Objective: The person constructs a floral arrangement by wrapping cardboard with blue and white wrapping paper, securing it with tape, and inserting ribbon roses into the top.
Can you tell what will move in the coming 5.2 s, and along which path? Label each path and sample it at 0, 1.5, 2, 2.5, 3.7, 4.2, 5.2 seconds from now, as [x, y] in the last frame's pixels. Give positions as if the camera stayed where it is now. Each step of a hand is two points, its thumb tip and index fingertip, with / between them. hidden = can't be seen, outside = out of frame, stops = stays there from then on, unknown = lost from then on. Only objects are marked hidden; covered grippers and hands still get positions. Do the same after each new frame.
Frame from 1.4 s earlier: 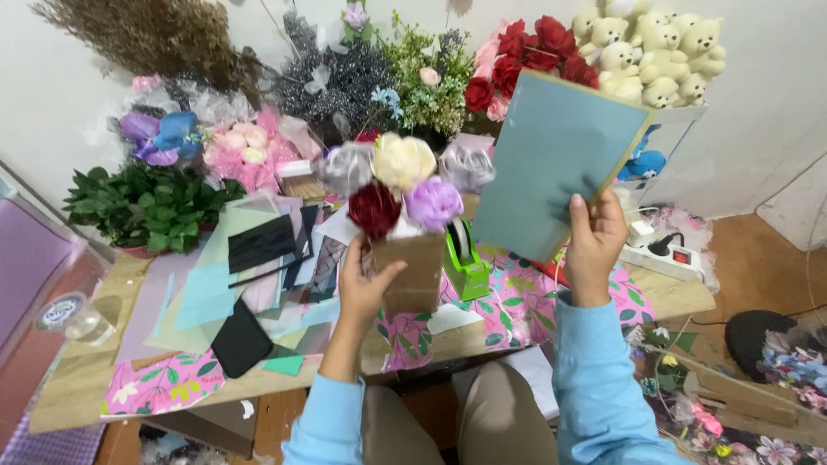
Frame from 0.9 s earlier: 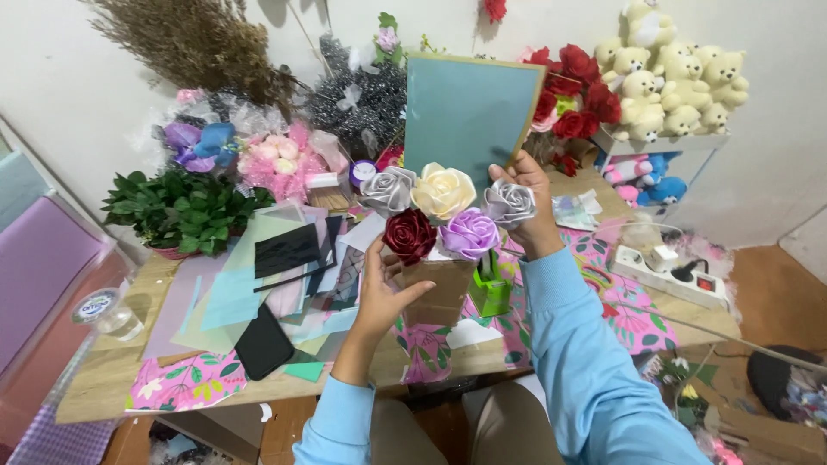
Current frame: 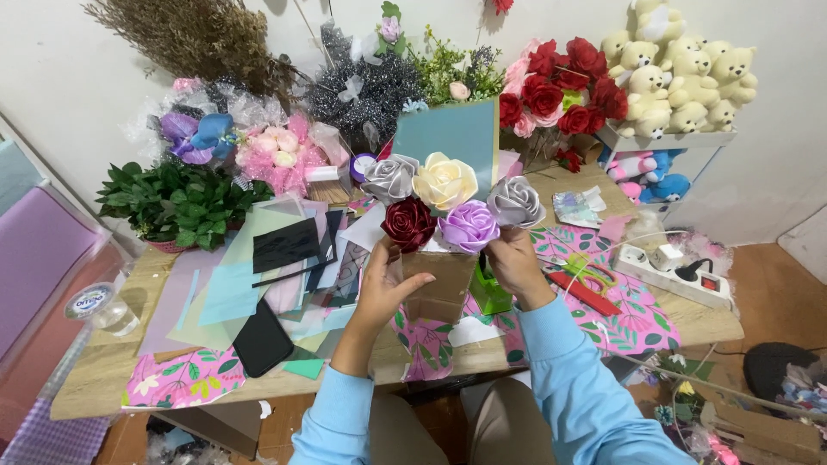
cardboard box with ribbon roses: [439, 260] [395, 294] [333, 351] [334, 362] [447, 324] [483, 318] [483, 318]
blue wrapping paper with gold border: [448, 149] [447, 253] [516, 276] [509, 253] [566, 267] [557, 273] [410, 301]
left hand: [437, 279]/[405, 229] [459, 316]/[423, 274] [358, 383]/[323, 367] [354, 404]/[335, 379] [454, 361]/[446, 340] [464, 376]/[469, 376] [358, 307]/[338, 269]
right hand: [478, 228]/[476, 201] [449, 317]/[461, 307] [537, 291]/[559, 264] [472, 310]/[543, 267] [558, 304]/[603, 266] [525, 363]/[540, 267] [460, 382]/[451, 326]

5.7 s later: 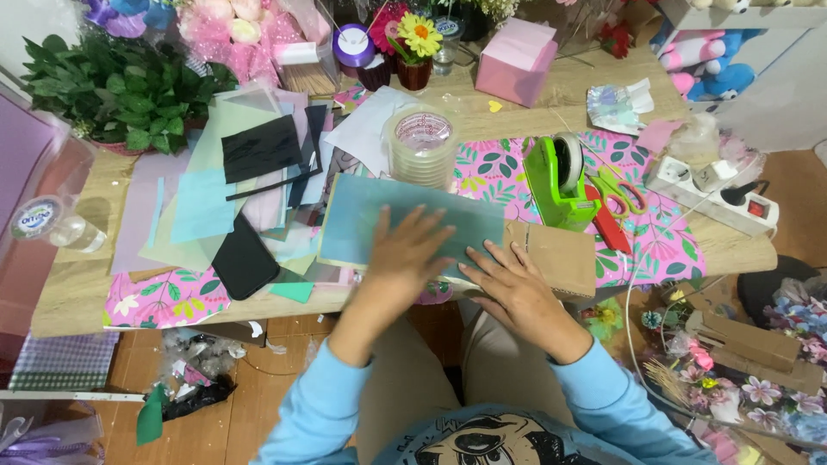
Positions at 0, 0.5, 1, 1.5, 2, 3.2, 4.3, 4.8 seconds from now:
blue wrapping paper with gold border: [411, 229] [418, 242] [416, 239] [421, 244] [423, 249] [436, 246] [438, 240] [439, 240]
green tape dispenser: [560, 182] [560, 182] [560, 182] [560, 182] [547, 181] [485, 168] stops
left hand: [451, 258]/[450, 232] [463, 271]/[467, 241] [460, 276]/[464, 237] [461, 279]/[464, 232] [461, 281]/[461, 235] [472, 284]/[474, 233] [467, 279]/[482, 214] [472, 278]/[479, 218]
right hand: [473, 301]/[460, 269] [522, 296]/[530, 242] [531, 295]/[532, 242] [572, 236]/[584, 211] [581, 217]/[591, 195] [485, 182]/[491, 188] [483, 177]/[488, 185] [488, 184]/[498, 193]

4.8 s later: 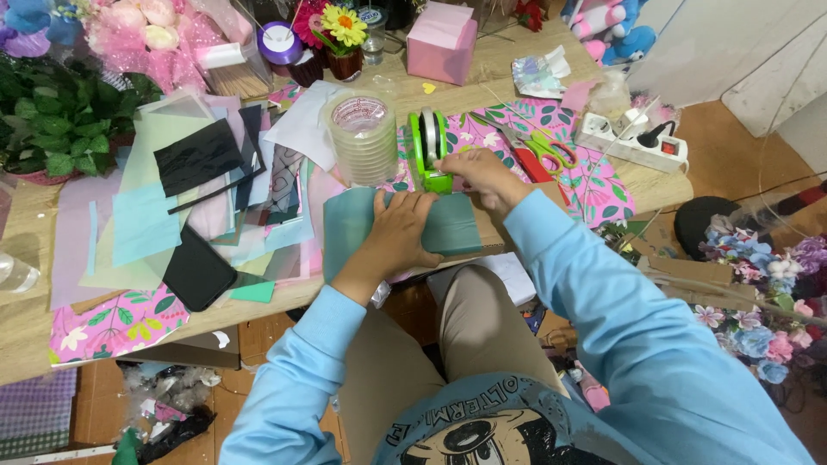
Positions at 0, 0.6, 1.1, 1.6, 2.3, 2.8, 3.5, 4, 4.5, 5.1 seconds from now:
right hand: [439, 168]/[450, 175] [442, 183]/[447, 187] [478, 208]/[481, 210] [478, 211]/[481, 211] [471, 217]/[477, 192] [468, 195]/[475, 171] [429, 146]/[444, 155] [424, 177]/[448, 133] [440, 124]/[453, 121] [446, 121]/[466, 118]

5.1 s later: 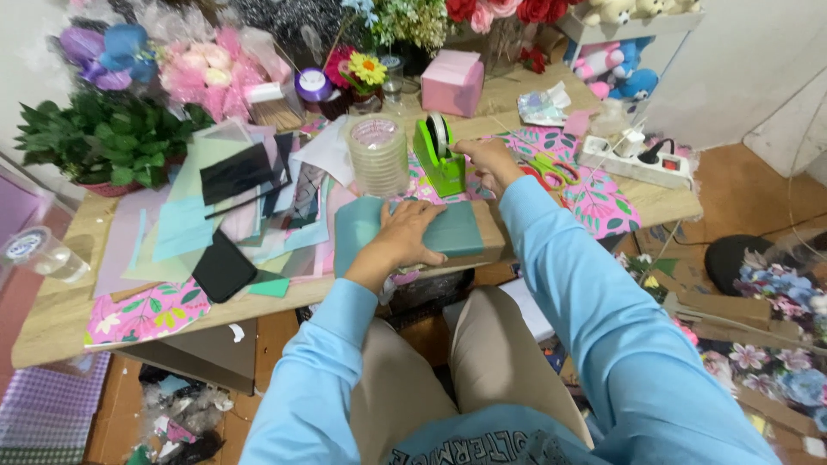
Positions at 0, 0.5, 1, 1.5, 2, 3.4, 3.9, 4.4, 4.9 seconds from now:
left hand: [441, 260]/[444, 208] [443, 261]/[445, 212] [439, 266]/[446, 216] [435, 267]/[448, 214] [437, 265]/[449, 213] [438, 267]/[449, 215] [439, 267]/[449, 215] [435, 266]/[446, 213] [434, 277]/[451, 218]
right hand: [450, 146]/[470, 146] [459, 162]/[467, 168] [474, 177]/[478, 176] [460, 268]/[462, 267] [456, 264]/[459, 262] [469, 260]/[485, 250] [465, 262]/[479, 242] [475, 270]/[478, 234] [458, 146]/[464, 152]

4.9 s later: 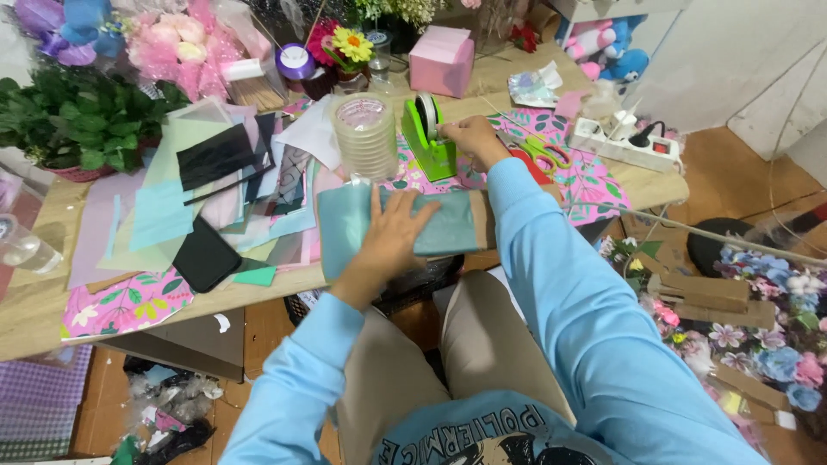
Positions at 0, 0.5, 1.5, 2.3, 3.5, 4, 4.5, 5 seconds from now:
cardboard box with ribbon roses: [478, 218] [478, 227] [463, 226] [454, 222] [450, 229] [477, 226] stops
blue wrapping paper with gold border: [397, 226] [396, 239] [384, 256] [380, 245] [380, 244] [390, 234] stops
left hand: [420, 264]/[437, 204] [415, 261]/[434, 215] [415, 251]/[435, 233] [396, 238]/[414, 217] [399, 234]/[418, 213] [397, 267]/[399, 200] [402, 262]/[401, 201] [416, 267]/[407, 202]
right hand: [444, 130]/[450, 136] [435, 121]/[458, 121] [441, 150]/[444, 152] [412, 208]/[410, 206] [432, 236]/[419, 188] [460, 226]/[431, 183] [441, 153]/[447, 153] [432, 137]/[446, 138]

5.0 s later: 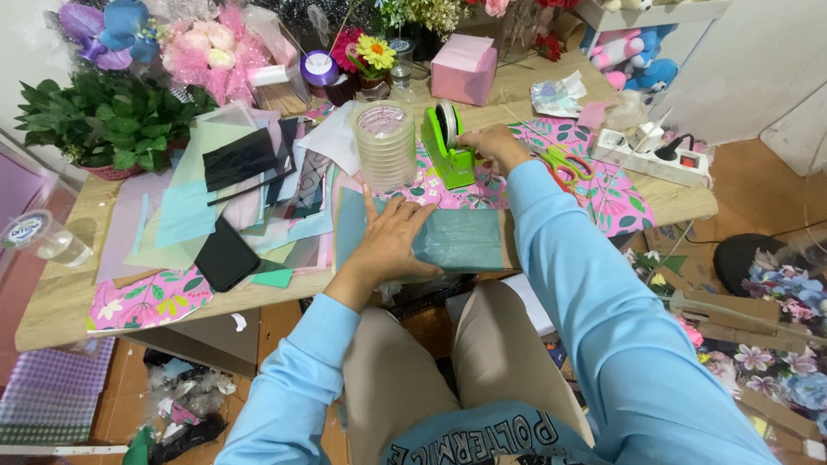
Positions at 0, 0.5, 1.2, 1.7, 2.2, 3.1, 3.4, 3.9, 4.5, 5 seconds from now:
cardboard box with ribbon roses: [501, 239] [503, 241] [504, 243] [488, 248] [496, 260] [498, 261] [500, 262] [496, 249] [498, 245] [500, 230]
blue wrapping paper with gold border: [419, 236] [421, 239] [416, 242] [412, 275] [415, 277] [417, 276] [419, 273] [415, 264] [417, 252] [416, 239]
left hand: [438, 274]/[432, 208] [436, 277]/[433, 212] [433, 279]/[433, 212] [421, 263]/[433, 245] [419, 268]/[433, 253] [424, 269]/[437, 252] [424, 267]/[437, 250] [424, 287]/[434, 235] [431, 281]/[430, 219] [439, 269]/[427, 211]
right hand: [458, 143]/[471, 144] [449, 134]/[466, 136] [464, 155]/[472, 160] [449, 208]/[449, 210] [439, 244]/[442, 249] [437, 254]/[432, 236] [435, 247]/[431, 234] [464, 145]/[468, 148] [452, 124]/[471, 129] [464, 155]/[473, 166]

